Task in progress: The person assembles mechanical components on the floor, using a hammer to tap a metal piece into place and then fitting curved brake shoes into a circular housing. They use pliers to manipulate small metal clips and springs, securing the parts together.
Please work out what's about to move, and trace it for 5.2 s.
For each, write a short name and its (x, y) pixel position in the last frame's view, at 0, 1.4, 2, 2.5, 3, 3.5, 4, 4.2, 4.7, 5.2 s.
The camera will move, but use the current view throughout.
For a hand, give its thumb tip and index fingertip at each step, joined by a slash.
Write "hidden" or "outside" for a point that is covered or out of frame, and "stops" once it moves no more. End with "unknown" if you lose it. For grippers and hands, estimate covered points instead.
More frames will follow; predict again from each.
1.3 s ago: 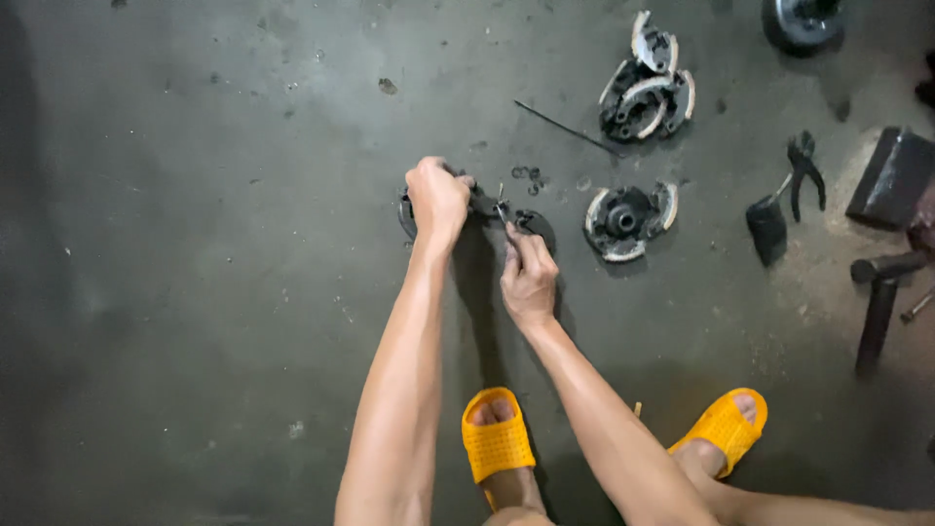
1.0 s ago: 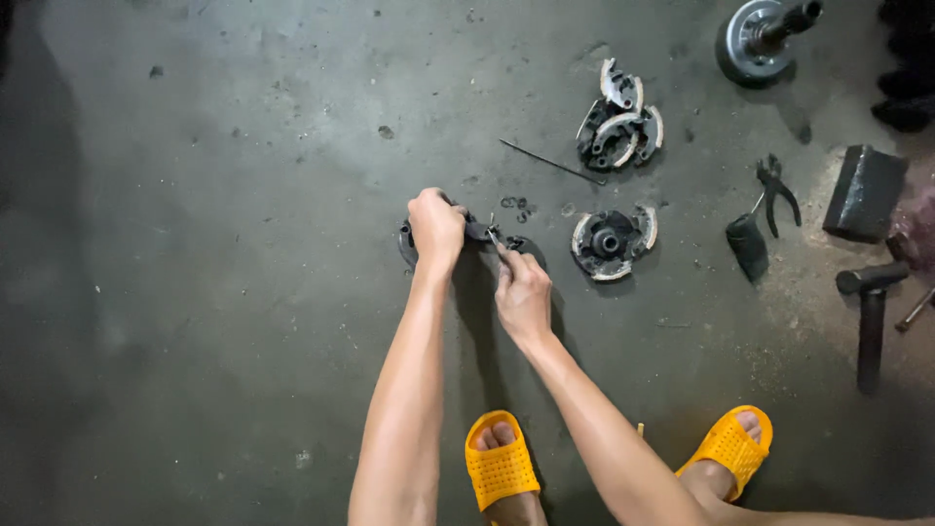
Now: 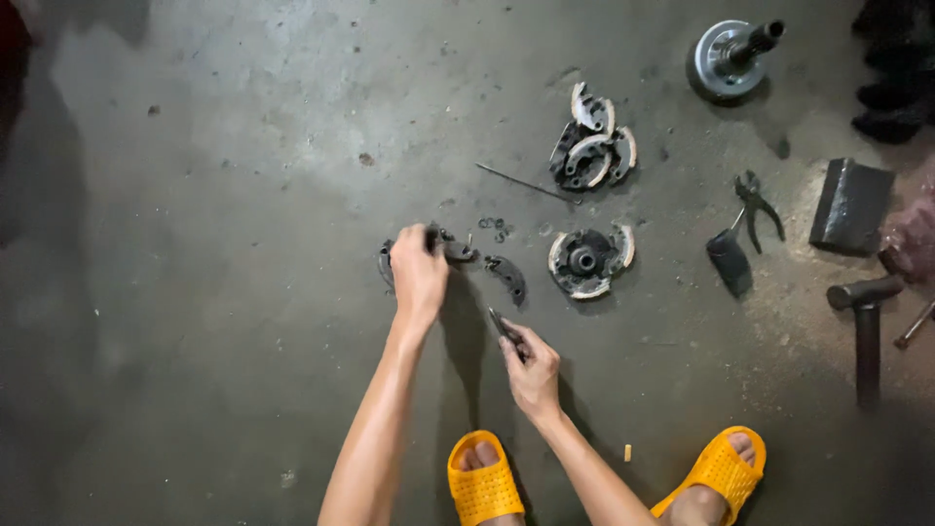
dark curved clutch shoe: (450, 245) (422, 239) (450, 260) (448, 293) (447, 305) (438, 270) (418, 254) (399, 217) (409, 229) (409, 229)
dark curved clutch shoe: (508, 276) (508, 276) (508, 276) (508, 276) (508, 276) (508, 276) (508, 276) (508, 276) (453, 261) (443, 263)
pointed metal pry rod: (508, 335) (493, 249) (495, 251) (499, 268) (499, 287) (520, 226) (574, 231) (516, 247) (507, 271) (501, 246)
left hand: (439, 245)/(432, 240) (428, 243)/(418, 241) (453, 258)/(450, 245) (456, 303)/(454, 294) (452, 319)/(460, 307) (457, 274)/(450, 248) (439, 251)/(432, 236) (403, 230)/(397, 225) (471, 277)/(453, 258) (447, 257)/(451, 255)
right hand: (504, 341)/(502, 324) (484, 254)/(478, 242) (480, 258)/(476, 247) (469, 280)/(488, 276) (467, 307)/(495, 295) (491, 232)/(523, 233) (541, 230)/(544, 225) (508, 259)/(511, 244) (477, 246)/(483, 261) (472, 258)/(476, 252)

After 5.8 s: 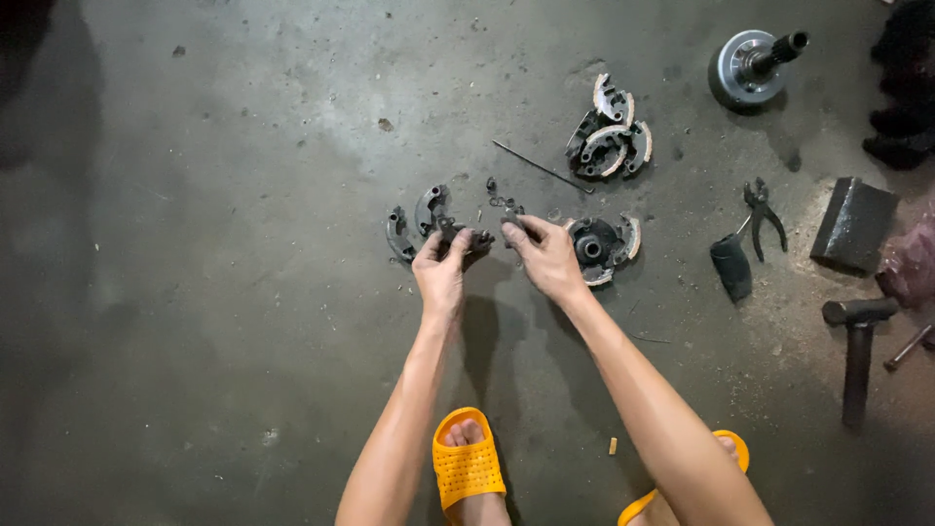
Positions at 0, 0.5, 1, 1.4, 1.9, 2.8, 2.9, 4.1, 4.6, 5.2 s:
dark curved clutch shoe: (465, 238) (458, 239) (461, 243) (462, 246) (459, 245) (479, 239) (477, 238) (487, 247) (486, 250) (488, 256)
pointed metal pry rod: (526, 231) (499, 258) (500, 255) (498, 259) (491, 261) (521, 262) (510, 261) (573, 260) (603, 227) (530, 269)
left hand: (466, 230)/(460, 231) (456, 233)/(446, 240) (461, 233)/(452, 237) (458, 234)/(453, 242) (466, 234)/(460, 239) (458, 233)/(464, 234) (458, 233)/(457, 231) (486, 254)/(485, 248) (486, 249)/(471, 250) (467, 248)/(465, 232)
right hand: (503, 229)/(504, 228) (496, 266)/(488, 252) (494, 265)/(487, 250) (496, 268)/(492, 230) (495, 266)/(478, 240) (513, 258)/(508, 240) (502, 269)/(498, 248) (487, 269)/(509, 257) (553, 212)/(553, 219) (532, 278)/(529, 271)

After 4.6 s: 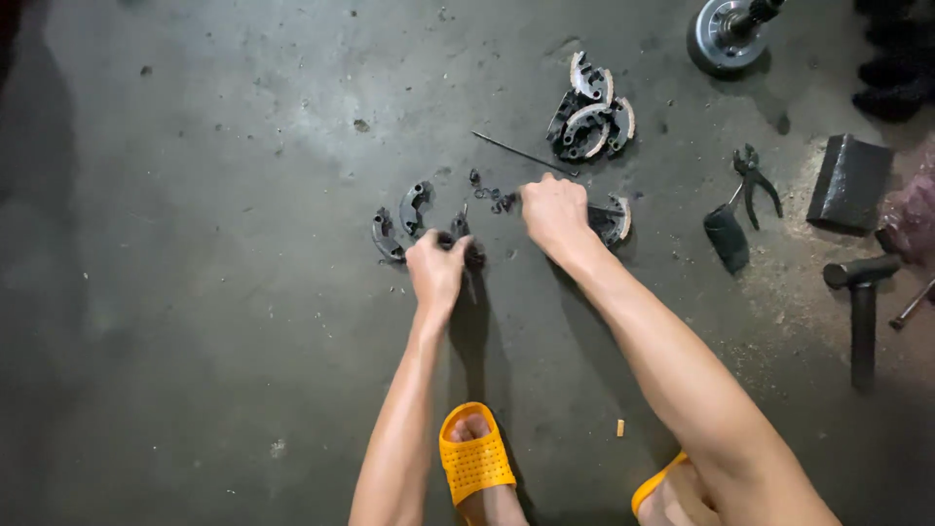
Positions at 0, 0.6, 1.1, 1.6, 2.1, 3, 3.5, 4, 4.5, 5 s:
dark curved clutch shoe: (412, 206) (412, 206) (412, 206) (412, 206) (412, 206) (412, 206) (412, 191) (403, 206) (549, 199) (682, 193)
dark curved clutch shoe: (463, 244) (466, 250) (469, 253) (464, 249) (465, 245) (444, 238) (368, 238) (384, 232) (346, 257) (459, 238)
dark curved clutch shoe: (383, 235) (383, 235) (383, 235) (383, 235) (383, 235) (383, 235) (365, 248) (377, 239) (344, 260) (453, 240)
pointed metal pry rod: (587, 207) (514, 258) (503, 251) (496, 268) (498, 262) (548, 203) stops
left hand: (468, 241)/(453, 243) (446, 242)/(443, 226) (447, 232)/(439, 241) (447, 228)/(438, 237) (451, 228)/(440, 232) (450, 253)/(422, 244) (381, 249)/(358, 253) (390, 246)/(368, 235) (356, 268)/(343, 246) (469, 253)/(471, 231)
right hand: (534, 198)/(534, 205) (516, 268)/(512, 261) (507, 254)/(506, 263) (499, 272)/(496, 266) (496, 267)/(493, 261) (483, 215)/(453, 179) (430, 191)/(430, 172) (413, 212)/(414, 192) (378, 238)/(380, 230) (495, 237)/(496, 235)

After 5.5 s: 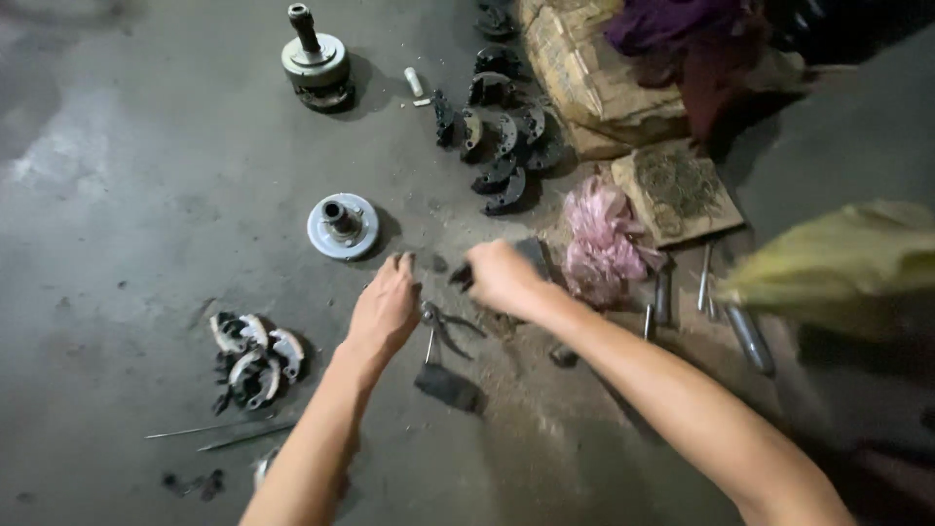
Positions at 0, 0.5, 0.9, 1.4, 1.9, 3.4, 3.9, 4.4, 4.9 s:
dark curved clutch shoe: (462, 275) (511, 2) hidden hidden hidden hidden hidden hidden hidden
dark curved clutch shoe: (462, 275) (511, 7) hidden hidden hidden hidden hidden hidden hidden
dark curved clutch shoe: (462, 275) (513, 13) hidden hidden hidden hidden hidden hidden hidden
round clutch plate with fitted shoes: (272, 437) (272, 437) (272, 437) (272, 437) (272, 437) (272, 437) (287, 472) stops
left hand: (411, 292)/(403, 257) (434, 208)/(428, 176) (436, 218)/(433, 178) (438, 223)/(429, 181) (432, 212)/(430, 188) outside (307, 514)/(233, 466) stops
right hand: (480, 290)/(474, 284) (503, 36)/outside (475, 16)/(471, 19) (436, 35)/(434, 40) outside/(416, 4) (191, 459)/(193, 453) (297, 449)/(303, 436) (301, 457)/(303, 449) (300, 454)/(289, 420)

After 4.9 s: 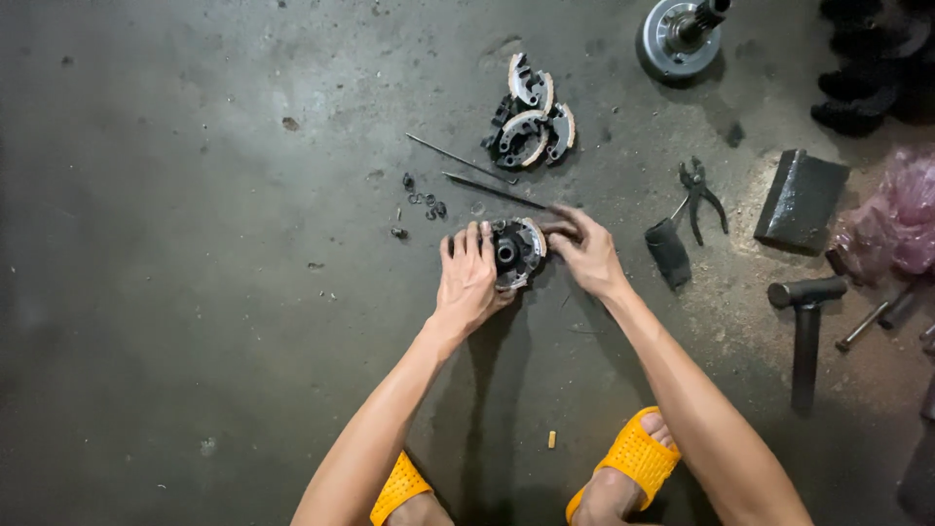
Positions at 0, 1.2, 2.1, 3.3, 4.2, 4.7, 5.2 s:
round clutch plate with fitted shoes: (507, 254) (485, 258) stops
left hand: (508, 291)/(485, 223) (415, 255)/(401, 229) (412, 197)/(403, 192) (457, 272)/(448, 265) (428, 239)/(421, 242) (427, 233)/(418, 224) (421, 216)/(421, 211)
right hand: (547, 241)/(546, 209) (474, 208)/(476, 199) (494, 219)/(492, 206) (436, 199)/(442, 190) (447, 192)/(449, 185) (444, 193)/(445, 188) (498, 222)/(496, 212)

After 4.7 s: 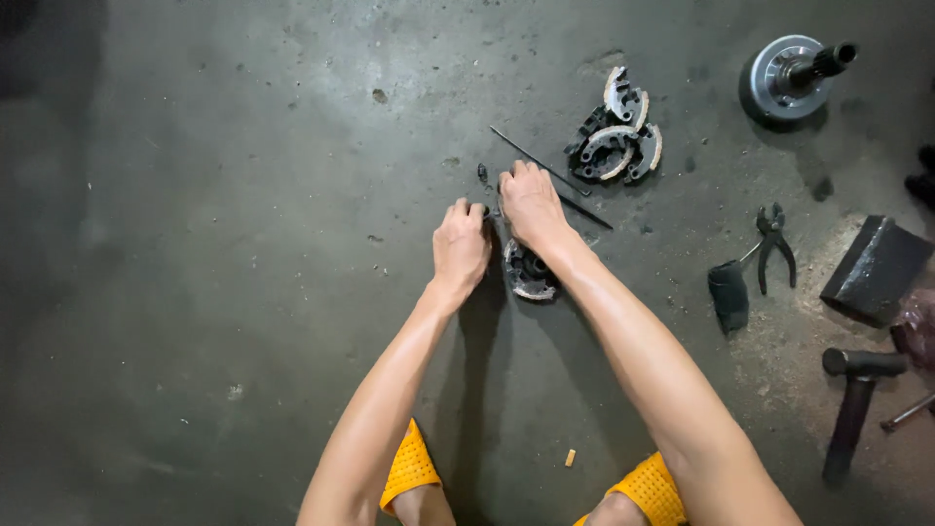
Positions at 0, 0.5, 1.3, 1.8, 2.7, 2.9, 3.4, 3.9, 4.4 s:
round clutch plate with fitted shoes: (533, 269) (533, 269) (541, 272) (559, 275) (547, 275) (549, 279) (548, 282) (551, 275) (548, 274)
black pliers: (774, 243) (774, 243) (774, 243) (808, 233) (548, 270) (546, 272) (548, 271) (588, 259) (588, 257)
left hand: (485, 230)/(479, 220) (484, 213)/(485, 208) (528, 252)/(525, 246) (535, 252)/(540, 246) (532, 254)/(528, 249) (535, 259)/(532, 259) (538, 265)/(537, 264) (543, 264)/(542, 261) (553, 273)/(552, 271)
right hand: (509, 193)/(510, 188) (564, 233)/(564, 223) (566, 291)/(572, 288) (789, 225)/(830, 213) (550, 284)/(551, 310) (545, 287)/(552, 314) (555, 285)/(555, 317) (561, 271)/(563, 289) (551, 275)/(559, 286)

